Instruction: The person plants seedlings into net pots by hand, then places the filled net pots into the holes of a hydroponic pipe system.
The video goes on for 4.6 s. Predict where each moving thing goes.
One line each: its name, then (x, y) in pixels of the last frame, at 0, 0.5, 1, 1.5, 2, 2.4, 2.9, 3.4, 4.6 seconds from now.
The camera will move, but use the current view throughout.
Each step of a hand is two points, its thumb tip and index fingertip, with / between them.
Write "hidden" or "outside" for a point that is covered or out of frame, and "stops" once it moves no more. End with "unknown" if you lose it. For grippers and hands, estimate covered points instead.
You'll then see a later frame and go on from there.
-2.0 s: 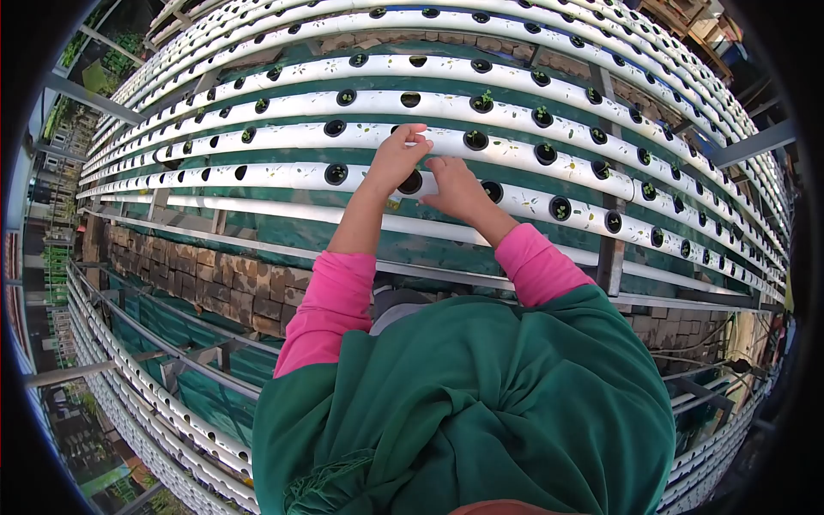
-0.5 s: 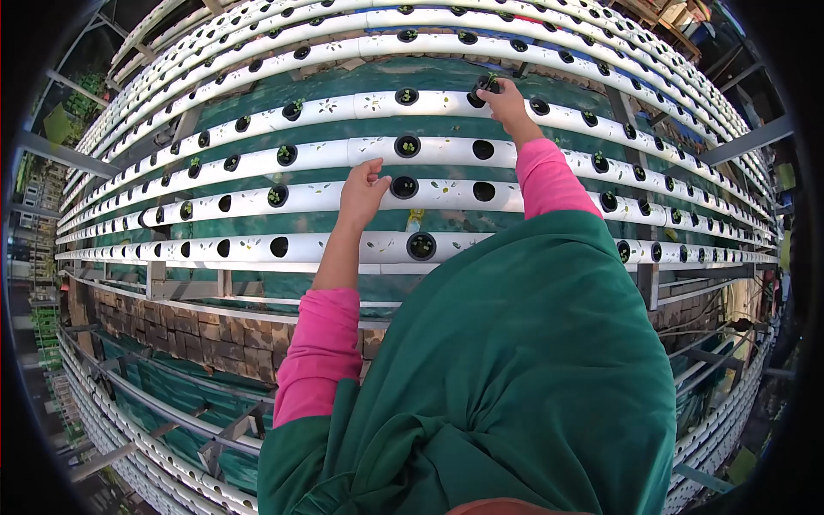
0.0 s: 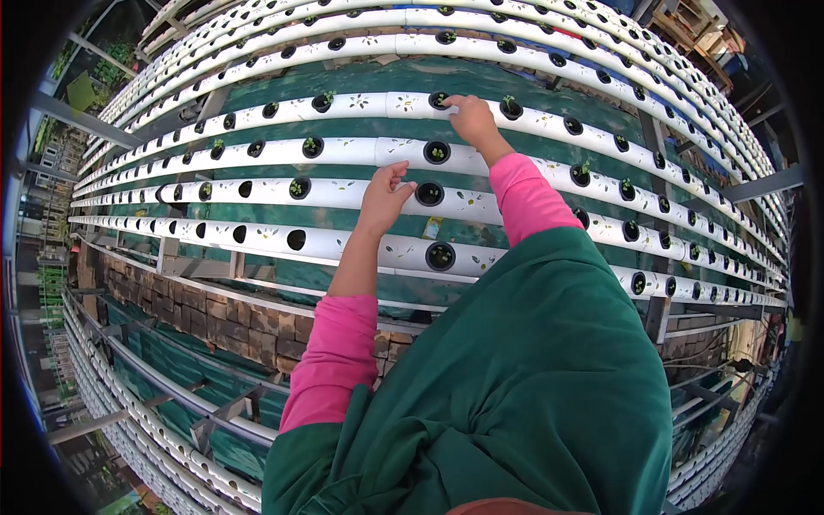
black net pot with seedling: (439, 100) (445, 77) (424, 112) (451, 106) (470, 100) (497, 127) (518, 160) stops
black net pot with seedling: (436, 152) (436, 152) (436, 152) (436, 152) (436, 152) (438, 151) (441, 151) (435, 133) (510, 185)
left hand: (413, 186)/(406, 165) (408, 178)/(400, 159) (426, 118)/(425, 114) (459, 108)/(449, 107) (480, 101)/(466, 104) (506, 150)/(486, 123) (446, 171)/(436, 132) (434, 125)/(427, 123) (514, 207)/(507, 167)
right hand: (453, 116)/(449, 104) (460, 79)/(460, 74) (457, 117)/(460, 104) (464, 140)/(476, 131) (487, 132)/(496, 126) (518, 144)/(512, 128) (532, 169)/(528, 162) (527, 169)/(525, 155) (526, 204)/(521, 192)

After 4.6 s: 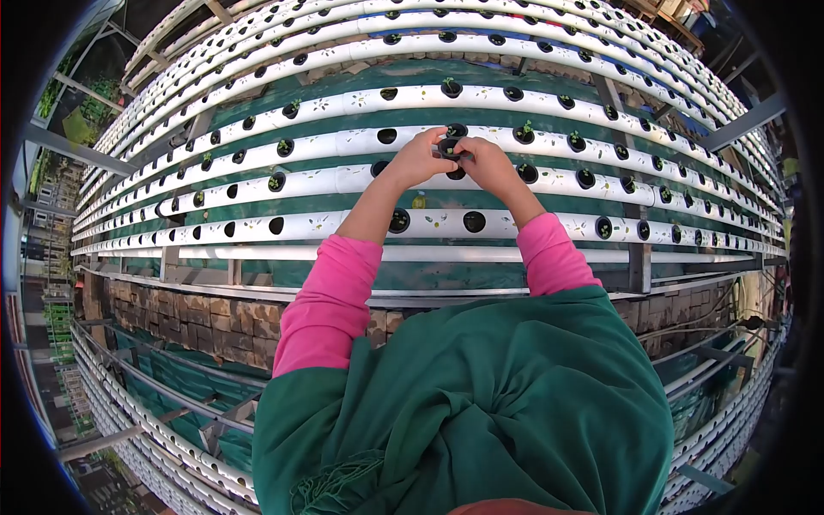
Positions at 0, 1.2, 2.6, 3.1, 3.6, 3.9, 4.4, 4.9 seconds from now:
black net pot with seedling: (447, 148) hidden (454, 170) stops
black net pot with seedling: (380, 169) (376, 148) (387, 192) (398, 180) (398, 162) (384, 123) (392, 89) (390, 90)
black net pot with seedling: (398, 220) (398, 220) (475, 218) stops
left hand: (451, 165)/(443, 133) (365, 133)/(375, 137) (383, 187)/(388, 176) (390, 170)/(402, 172) (403, 156)/(398, 148) (382, 138)/(363, 120) (338, 148)/(338, 141) (339, 155)/(340, 146)
right hand: (464, 162)/(458, 152) (391, 157)/(392, 159) (482, 224)/(478, 212) (418, 202)/(426, 190) (419, 175)/(417, 156) (391, 133)/(392, 120) (391, 96)/(395, 90) (395, 97)/(396, 87)

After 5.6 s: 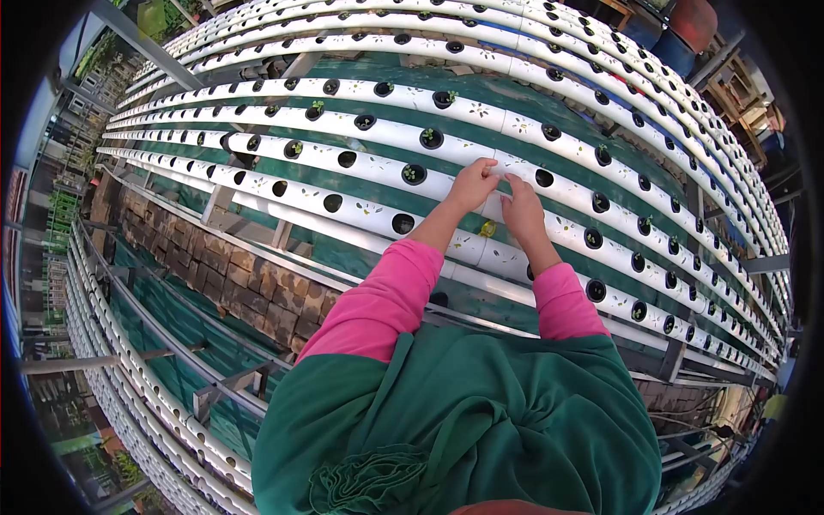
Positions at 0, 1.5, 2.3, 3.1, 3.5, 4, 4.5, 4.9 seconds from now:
black net pot with seedling: (431, 138) (431, 138) (431, 138) (439, 121) (426, 111) (430, 114) (428, 115) (473, 134)
left hand: (496, 178)/(494, 164) (412, 136)/(420, 125) (393, 145)/(398, 135) (425, 130)/(431, 112) (422, 108)/(425, 108) (425, 110)/(427, 108) (424, 122)/(421, 107) (434, 140)/(443, 113)
right hand: (505, 199)/(508, 176) (506, 202)/(515, 178) (446, 171)/(455, 161) (431, 128)/(447, 118) (442, 125)/(449, 122) (429, 128)/(435, 129) (427, 137)/(438, 130) (473, 142)/(478, 135)

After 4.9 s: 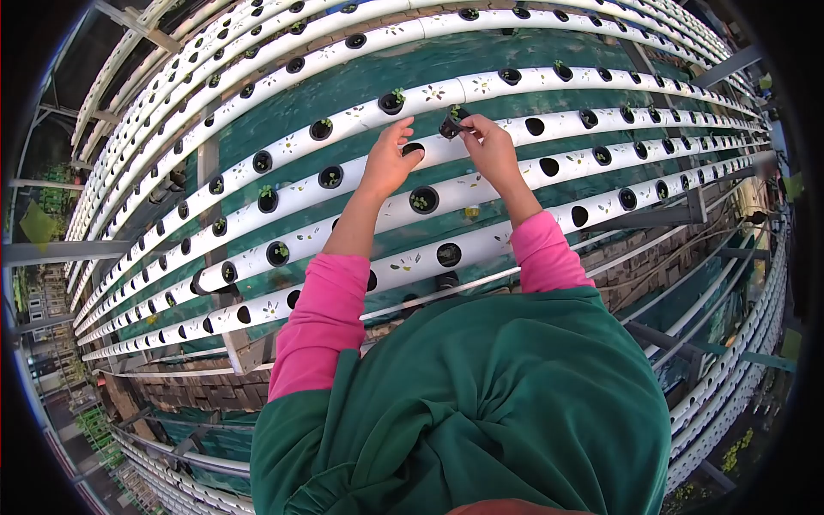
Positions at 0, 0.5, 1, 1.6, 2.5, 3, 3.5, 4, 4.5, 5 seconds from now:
black net pot with seedling: (453, 125) (541, 124) stops
black net pot with seedling: (391, 102) (390, 103) (402, 96) (437, 117) (552, 161) stops
black net pot with seedling: (424, 200) (424, 200) (424, 200) (424, 200) (424, 200) (424, 200) (424, 189) (438, 191) (529, 202) (588, 210)
left hand: (421, 155)/(409, 120) (399, 116)/(373, 89) (414, 109)/(392, 85) (430, 106)/(436, 113) (552, 188)/(531, 148) (410, 160)/(394, 138) (362, 201)/(354, 183) (422, 211)/(417, 197) (462, 228)/(459, 213) (487, 228)/(484, 213)
right hand: (463, 135)/(463, 124) (547, 133)/(548, 126) (537, 129)/(538, 115) (454, 136)/(461, 124) (550, 177)/(559, 155) (547, 174)/(560, 153) (420, 203)/(420, 173) (433, 199)/(443, 173) (522, 210)/(535, 186) (579, 221)/(591, 195)

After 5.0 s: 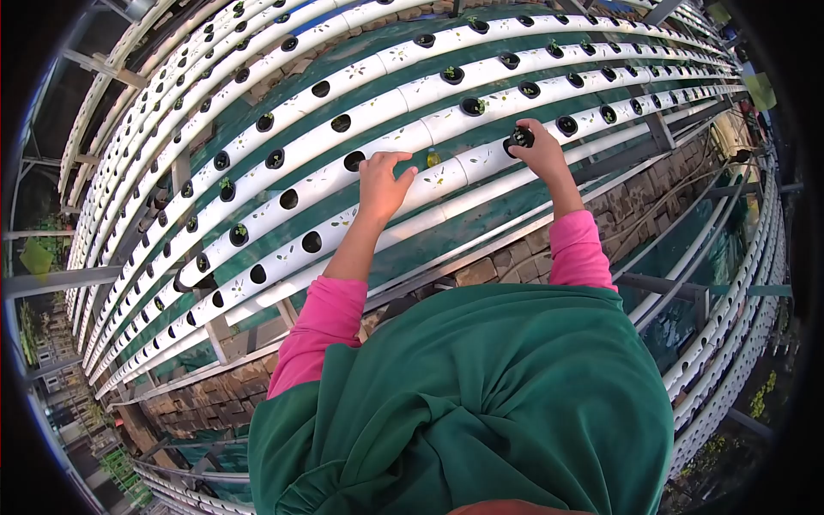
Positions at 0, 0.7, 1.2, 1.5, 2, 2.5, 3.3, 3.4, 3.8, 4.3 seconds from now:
black net pot with seedling: (274, 158) (274, 158) (276, 160) (279, 132) (320, 83) stops
black net pot with seedling: (265, 122) (265, 122) (265, 122) (265, 122) (265, 122) (265, 122) (342, 114) (336, 118) (333, 116) (330, 125)
left hand: (413, 171)/(408, 159) (294, 207)/(284, 199) (263, 191)/(253, 182) (269, 185)/(252, 175) (272, 177)/(256, 167) (271, 177)/(255, 167) (270, 177)/(256, 168) (271, 177)/(256, 167) (271, 177)/(256, 168) (238, 206)/(228, 194)
right hand: (511, 150)/(519, 124) (352, 197)/(344, 172) (279, 171)/(279, 146) (274, 143)/(285, 120) (316, 91)/(322, 68) (277, 127)/(269, 101) (339, 126)/(343, 104) (336, 129)/(339, 105) (336, 130)/(336, 103) (282, 159)/(277, 133)

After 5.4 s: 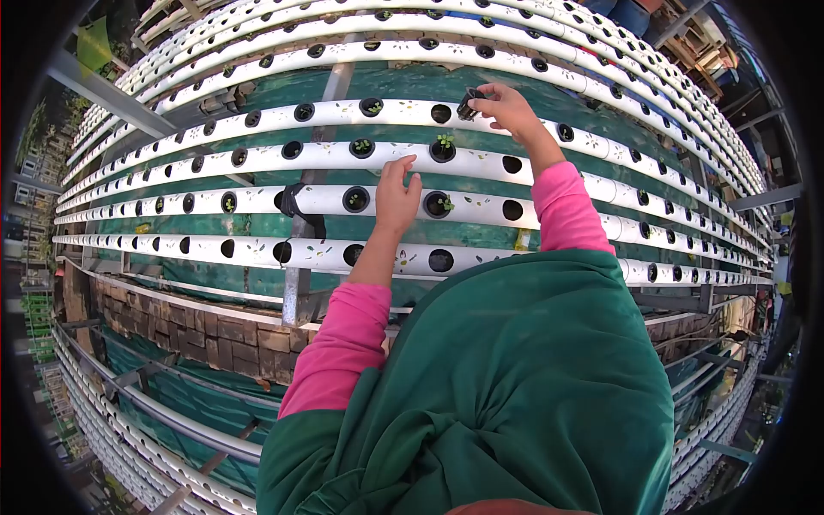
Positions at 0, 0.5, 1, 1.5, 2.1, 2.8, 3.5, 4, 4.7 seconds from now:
black net pot with seedling: (471, 104) (522, 143) (521, 147) (528, 150) (521, 151) (521, 113) (513, 119) stops
black net pot with leafy seedling: (442, 151) (442, 151) (442, 151) (442, 151) (442, 151) (442, 151) (442, 151) (451, 147) (473, 134)
left hand: (416, 177)/(414, 159) (525, 164)/(506, 134) (522, 148)/(512, 141) (529, 151)/(522, 147) (525, 154)/(508, 142) (511, 188)/(488, 148) (480, 174)/(460, 144) (425, 170)/(411, 151) (474, 132)/(473, 139)
right hand: (470, 104)/(478, 95) (515, 151)/(519, 133) (529, 174)/(535, 162) (540, 174)/(546, 168) (535, 175)/(539, 167) (526, 123)/(524, 116) (472, 160)/(467, 152) (464, 154)/(462, 145) (489, 174)/(502, 154)

